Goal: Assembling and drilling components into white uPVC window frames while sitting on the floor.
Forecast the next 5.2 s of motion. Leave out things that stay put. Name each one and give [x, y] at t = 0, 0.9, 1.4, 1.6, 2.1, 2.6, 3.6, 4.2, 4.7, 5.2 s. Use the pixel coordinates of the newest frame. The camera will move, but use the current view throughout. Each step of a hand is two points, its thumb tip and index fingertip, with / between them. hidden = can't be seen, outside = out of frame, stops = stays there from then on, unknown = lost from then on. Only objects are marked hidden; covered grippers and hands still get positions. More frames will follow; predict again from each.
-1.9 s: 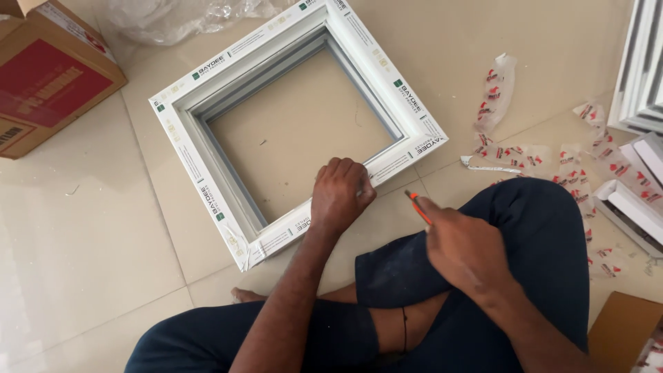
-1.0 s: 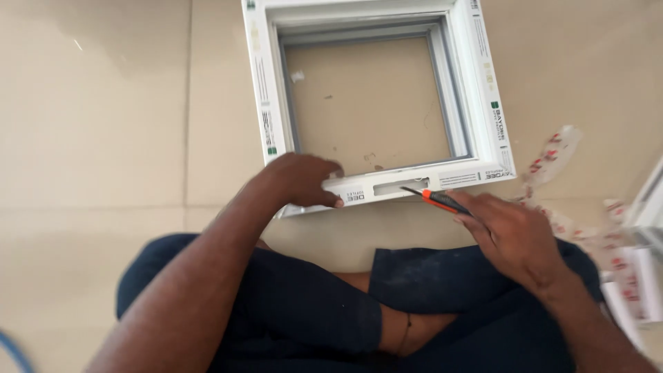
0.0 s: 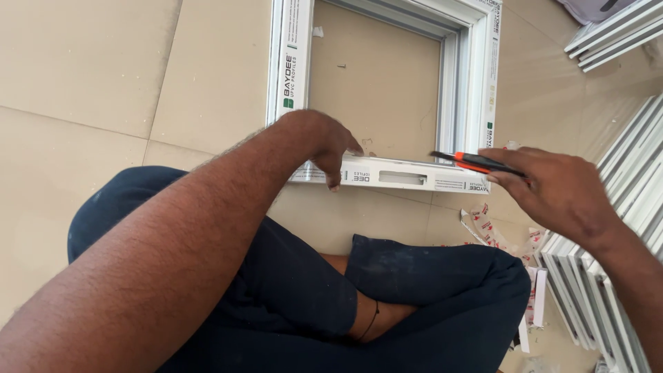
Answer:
orange and black utility knife: [481, 164] [459, 174] [465, 196] [481, 198] [451, 201] [437, 189] [412, 204] [422, 188] [358, 240] [319, 218]
left hand: [330, 192]/[357, 153] [335, 190]/[358, 151] [336, 189]/[359, 150] [335, 188]/[359, 152] [335, 187]/[343, 164] [338, 189]/[337, 163] [339, 187]/[339, 160] [340, 188]/[339, 160] [361, 195]/[331, 178] [328, 192]/[332, 163]
right hand: [487, 184]/[477, 166] [487, 181]/[466, 163] [478, 199]/[470, 190] [480, 207]/[476, 192] [454, 215]/[461, 199] [436, 198]/[445, 186] [402, 217]/[410, 194] [435, 173]/[438, 183] [412, 243]/[407, 223] outside

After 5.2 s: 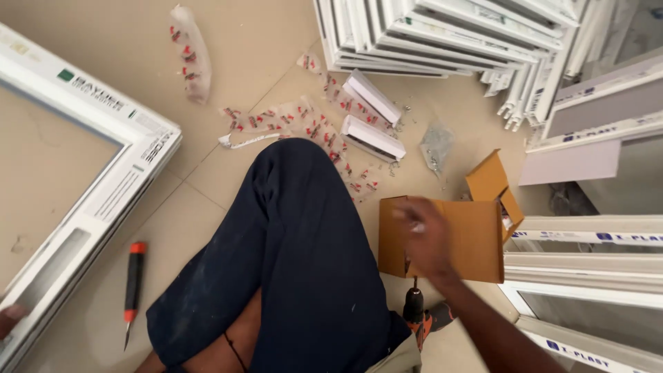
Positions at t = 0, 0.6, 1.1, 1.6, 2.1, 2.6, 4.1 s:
white recessed window latch: hidden hidden hidden [460, 227] outside outside [1, 319]
clear plastic latch wrapper: hidden hidden hidden [457, 221] [174, 317] [69, 331] [102, 342]
small brown cardboard box of latches: [442, 239] [387, 226] [393, 222] [437, 253] stops
left hand: [79, 301]/[52, 269] [22, 356]/outside outside [78, 317]/[39, 267] [43, 355]/[57, 346] outside outside
right hand: [400, 214]/[398, 202] [379, 215]/[380, 206] [405, 214]/[406, 206] [450, 238]/[454, 224] outside/[50, 338] [74, 309]/[32, 339] [64, 282]/[11, 277]

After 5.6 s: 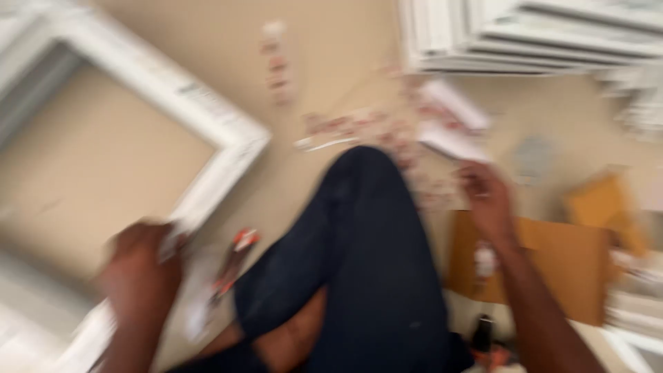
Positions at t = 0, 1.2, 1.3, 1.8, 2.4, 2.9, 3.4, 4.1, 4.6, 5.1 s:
orange and black cordless drill: [489, 350] [525, 349] [530, 336] [401, 294] [403, 292] [403, 292] [403, 292] [403, 292] [391, 283] [370, 266]
white recessed window latch: hidden [174, 222] [178, 220] [177, 222] [177, 217] [182, 221] [179, 223] [178, 220] [150, 223] [161, 226]
small metal screw: hidden hidden hidden hidden hidden [487, 161] [422, 180] hidden hidden hidden
left hand: [186, 230]/[177, 223] [179, 236]/[165, 234] [179, 236]/[164, 234] [176, 229]/[162, 232] [179, 229]/[164, 235] [184, 230]/[171, 226] [182, 228]/[169, 220] [183, 230]/[172, 220] [159, 237]/[144, 235] [159, 243]/[150, 243]
right hand: [467, 181]/[466, 165] [517, 328]/[528, 316] [528, 306]/[529, 296] [411, 294]/[421, 243] [478, 193]/[478, 176] [486, 164]/[495, 162] [440, 177]/[439, 169] [444, 220]/[439, 190] unknown

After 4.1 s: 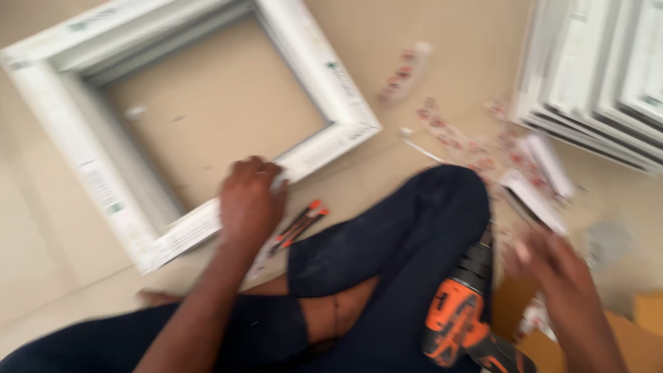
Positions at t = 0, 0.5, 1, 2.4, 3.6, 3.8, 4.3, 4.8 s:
orange and black cordless drill: [456, 314] [469, 292] [491, 253] [398, 195] [360, 183] [351, 176] [285, 159] [274, 157]
white recessed window latch: [284, 174] [254, 173] [259, 179] [257, 176] [257, 180] [257, 182] hidden hidden
small metal screw: hidden hidden hidden [306, 149] [292, 167] [292, 168] hidden hidden
left hand: [284, 184]/[279, 173] [266, 182]/[256, 176] [265, 188]/[258, 184] [260, 191]/[263, 182] [270, 194]/[283, 167] [269, 193]/[283, 167] [254, 161]/[259, 113] [275, 177]/[282, 142]

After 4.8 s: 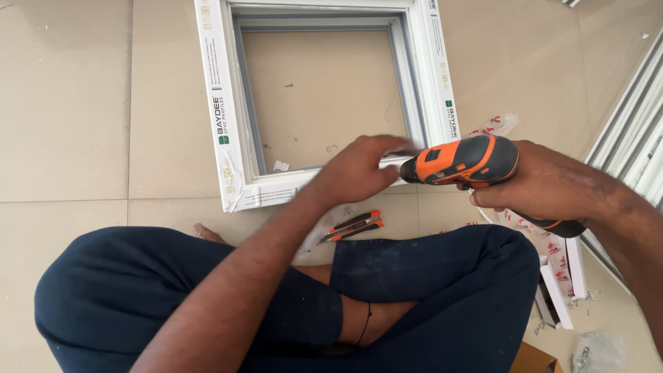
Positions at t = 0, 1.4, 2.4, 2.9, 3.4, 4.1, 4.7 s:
orange and black cordless drill: [463, 163] [470, 166] [467, 170] [489, 170] [486, 161] [484, 162] [477, 167]
left hand: [408, 176]/[425, 150] [365, 179]/[394, 178] [366, 179]/[394, 179] [511, 170]/[504, 149] [509, 158]/[505, 150] [506, 161]/[499, 156] [500, 169]/[491, 163]
right hand: [479, 203]/[487, 197] [485, 207]/[492, 200] [482, 207]/[490, 204] [480, 198]/[486, 192] [475, 200]/[492, 202] [468, 199]/[489, 190] [461, 204]/[486, 201]

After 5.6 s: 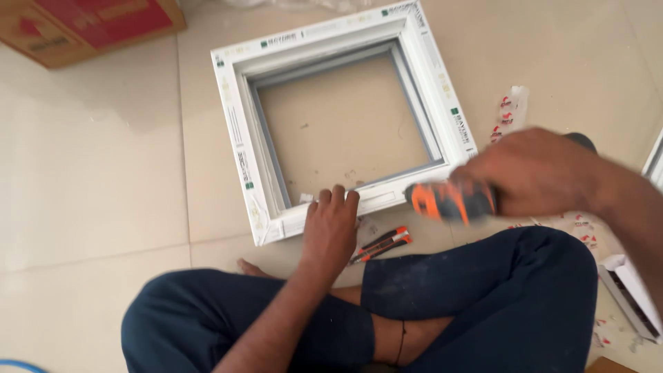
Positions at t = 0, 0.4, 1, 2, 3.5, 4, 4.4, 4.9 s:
orange and black cordless drill: [454, 200] [616, 318] outside outside hidden [501, 269] [420, 250] [377, 227]
white recessed window latch: [377, 200] [378, 200] [369, 202] [382, 209] [345, 211] stops
small metal screw: hidden hidden hidden [643, 340] hidden [386, 203] [349, 218] [334, 219]
left hand: [356, 221]/[354, 197] [354, 224]/[354, 205] [346, 222]/[345, 204] [360, 230]/[355, 208] [473, 301]/[460, 270] [339, 224]/[370, 205] [340, 221]/[355, 213] [336, 221]/[347, 210]
right hand: [481, 210]/[470, 195] [598, 341]/[599, 279] outside/[647, 372] [639, 336]/[641, 335] unknown

